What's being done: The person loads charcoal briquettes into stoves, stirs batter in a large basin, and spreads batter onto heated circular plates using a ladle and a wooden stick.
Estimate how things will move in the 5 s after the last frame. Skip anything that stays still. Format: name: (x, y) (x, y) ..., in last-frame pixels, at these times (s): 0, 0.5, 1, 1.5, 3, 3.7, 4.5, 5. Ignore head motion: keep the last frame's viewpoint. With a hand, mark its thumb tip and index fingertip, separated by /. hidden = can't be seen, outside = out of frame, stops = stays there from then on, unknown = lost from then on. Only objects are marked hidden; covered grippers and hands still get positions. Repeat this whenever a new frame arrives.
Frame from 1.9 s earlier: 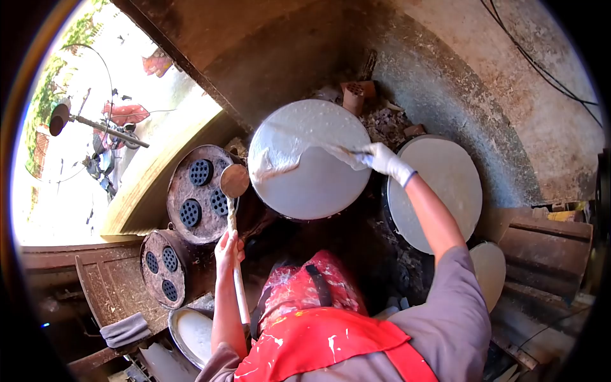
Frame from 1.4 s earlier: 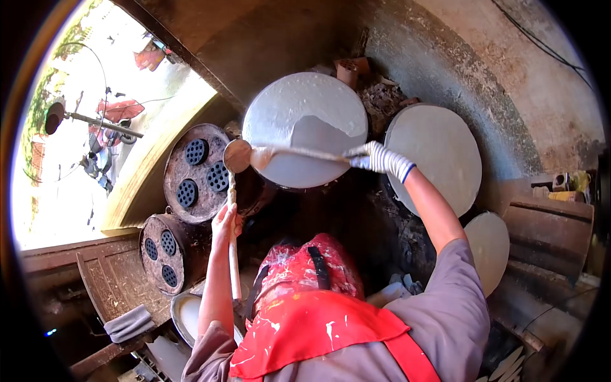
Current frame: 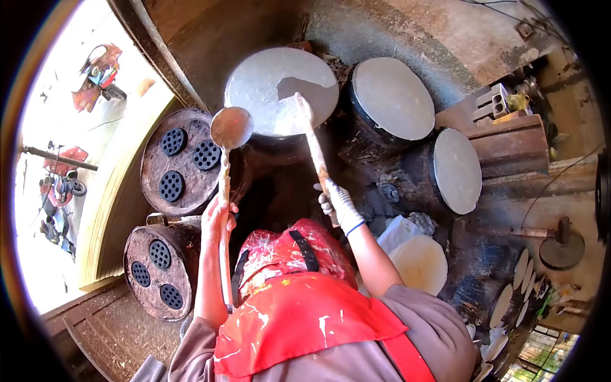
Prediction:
metal ladle with long wooden handle: (224, 191) (241, 182) (279, 165) (287, 166) (263, 166) (256, 172) (259, 128) (278, 133)
long flat wooden spreading stick: (316, 156) (320, 140) (342, 121) (350, 103) (343, 99) (344, 99) (337, 104) (288, 122)
left hand: (223, 201)/(227, 189) (243, 193)/(243, 182) (286, 179)/(279, 166) (296, 180)/(288, 168) (268, 181)/(265, 169) (263, 186)/(259, 173) (259, 124)/(261, 126) (274, 119)/(282, 122)
right hand: (325, 178)/(315, 187) (343, 162)/(338, 178) (362, 141)/(357, 156) (372, 125)/(369, 140) (346, 130)/(348, 118) (346, 133)/(347, 123) (357, 128)/(351, 119) (314, 167)/(311, 154)

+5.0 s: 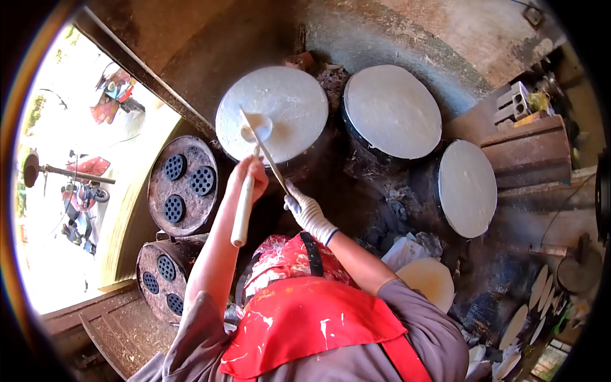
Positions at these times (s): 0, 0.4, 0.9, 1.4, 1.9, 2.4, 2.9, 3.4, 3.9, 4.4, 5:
metal ladle with long wooden handle: (252, 167) (197, 145) (249, 164) (310, 143) (299, 153) (338, 187) (401, 243) (404, 248) (313, 260) (264, 278) (253, 299)
long flat wooden spreading stick: (265, 153) (257, 158) (378, 86) (375, 54) (444, 65) (426, 275) (404, 286) (407, 236) (329, 233) (260, 253) (236, 284)
thin round cooked pancake sheet: (392, 112) (392, 112) (392, 112) (386, 119) (428, 126) (456, 289) (420, 298) (412, 292) (412, 292) (412, 292) hidden
left hand: (247, 153)/(256, 155) (190, 133)/(205, 123) (238, 175)/(253, 170) (310, 156)/(311, 158) (292, 158)/(298, 164) (334, 188)/(341, 190) (397, 242)/(398, 247) (402, 249)/(403, 243) (266, 304)/(264, 302) (265, 344)/(274, 338) (297, 363)/(292, 352)
right hand: (293, 198)/(291, 184) (288, 189)/(289, 173) (393, 131)/(396, 133) (406, 71)/(403, 66) (488, 117)/(491, 110) (453, 326)/(462, 319) (398, 317)/(406, 310) (375, 298)/(376, 294) (316, 306)/(318, 299) (284, 314)/(284, 305) (288, 319)/(286, 312)

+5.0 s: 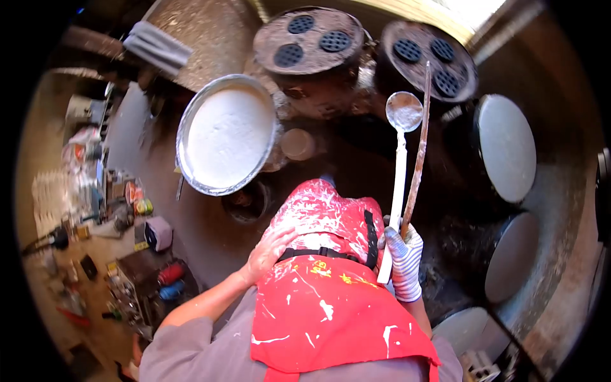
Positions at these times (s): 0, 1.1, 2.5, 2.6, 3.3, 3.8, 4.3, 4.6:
metal ladle with long wooden handle: (400, 177) (255, 160) (234, 142) (237, 143) (227, 157) (159, 146) (188, 177) (188, 196)
long flat wooden spreading stick: (421, 153) (244, 140) (246, 131) (245, 127) (241, 141) (203, 129) (225, 152) (247, 148)
left hand: (283, 249)/(295, 234) (240, 166)/(254, 162) (236, 145)/(237, 156) (238, 148)/(239, 158) (224, 152)/(231, 158) (159, 143)/(171, 139) (191, 166)/(197, 167) (189, 178)/(197, 179)
right hand: (387, 229)/(387, 222) (265, 207)/(270, 205) (259, 142)/(266, 144) (261, 141)/(268, 144) (262, 159)/(266, 154) (257, 195)/(244, 169) (276, 219)/(272, 193) (274, 223)/(277, 207)

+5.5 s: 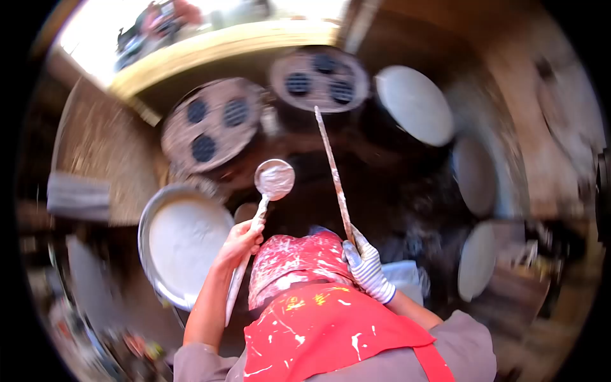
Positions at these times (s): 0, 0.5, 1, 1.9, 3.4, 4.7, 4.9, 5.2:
metal ladle with long wooden handle: (256, 224) (461, 189) (480, 198) (489, 180) (473, 151) (453, 146) stops
long flat wooden spreading stick: (336, 177) (487, 226) (482, 227) (476, 207) (481, 184) (485, 183) (473, 172) (481, 172)
left hand: (267, 227)/(270, 227) (467, 191)/(464, 194) (484, 205)/(482, 202) (485, 182)/(492, 175) (472, 155)/(471, 145) (460, 143)/(454, 149) stops
right hand: (351, 247)/(353, 230) (463, 263)/(473, 258) (464, 248)/(473, 246) (456, 212)/(461, 216) (468, 190)/(469, 192) (476, 200)/(476, 198) (471, 198)/(470, 194) (478, 195)/(478, 191)

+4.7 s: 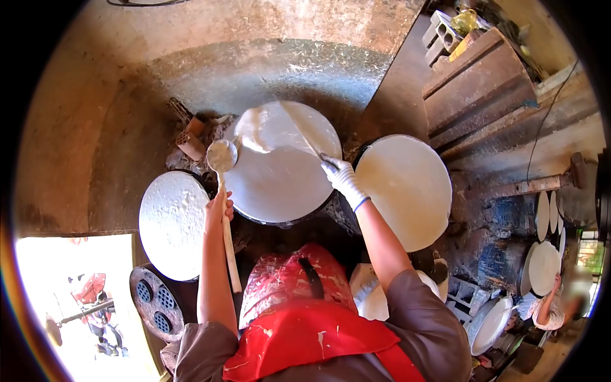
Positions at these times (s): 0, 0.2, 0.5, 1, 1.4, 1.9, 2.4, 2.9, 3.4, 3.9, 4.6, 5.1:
metal ladle with long wooden handle: (223, 202) (222, 209) (216, 217) (212, 228) (213, 233) (221, 250) (233, 255) (185, 267) (206, 281) (223, 280) (246, 281) (242, 277)
long flat wooden spreading stick: (304, 134) (274, 160) (283, 136) (273, 146) (271, 145) (283, 188) (301, 198) (228, 229) (293, 243) (299, 228) (298, 239) (339, 212)
left hand: (221, 189)/(230, 194) (218, 196)/(228, 200) (212, 206)/(223, 209) (208, 219)/(216, 217) (209, 225)/(218, 223) (219, 240)/(227, 240) (234, 252)/(243, 251) (181, 271)/(197, 260) (201, 279)/(216, 273) (212, 273)/(234, 270) (237, 276)/(255, 271) (234, 272)/(250, 268)
right hand: (320, 169)/(319, 162) (312, 184)/(307, 177) (315, 160)/(311, 153) (310, 158)/(304, 153) (312, 158)/(306, 151) (330, 188)/(322, 182) (338, 230)/(336, 217) (235, 244)/(233, 239) (299, 269)/(294, 267) (318, 257)/(314, 265) (332, 258)/(331, 268) (360, 241)/(353, 248)

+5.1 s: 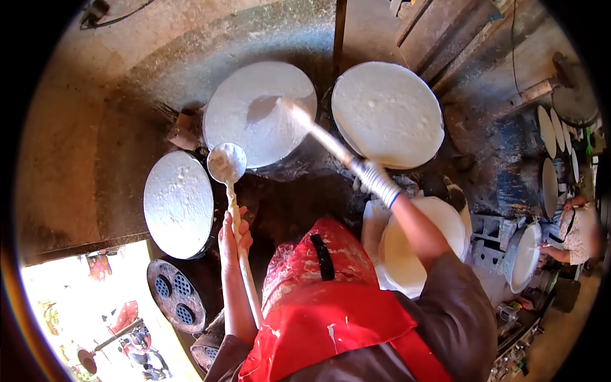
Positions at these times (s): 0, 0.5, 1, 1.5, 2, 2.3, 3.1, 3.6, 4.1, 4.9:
metal ladle with long wooden handle: (236, 220) (228, 216) (217, 218) (228, 214) (218, 217) (221, 212) (216, 178) (221, 174) (182, 155) (191, 205)
long flat wooden spreading stick: (323, 137) (319, 126) (307, 98) (279, 125) (298, 127) (270, 138) (275, 118) (299, 147) (280, 167) (260, 184)
left hand: (225, 213)/(244, 210) (220, 212)/(238, 209) (210, 217)/(227, 213) (223, 213)/(238, 207) (215, 218)/(227, 208) (215, 213)/(228, 203) (210, 163)/(222, 159) (223, 155)/(229, 160) (172, 129)/(187, 119) (182, 200)/(197, 187)
right hand: (351, 160)/(349, 173) (338, 145)/(337, 161) (322, 139)/(324, 122) (294, 158)/(296, 144) (311, 155)/(314, 140) (298, 172)/(298, 157) (305, 136)/(301, 127) (319, 178)/(315, 174) (293, 212)/(296, 199) (297, 210)/(302, 193)

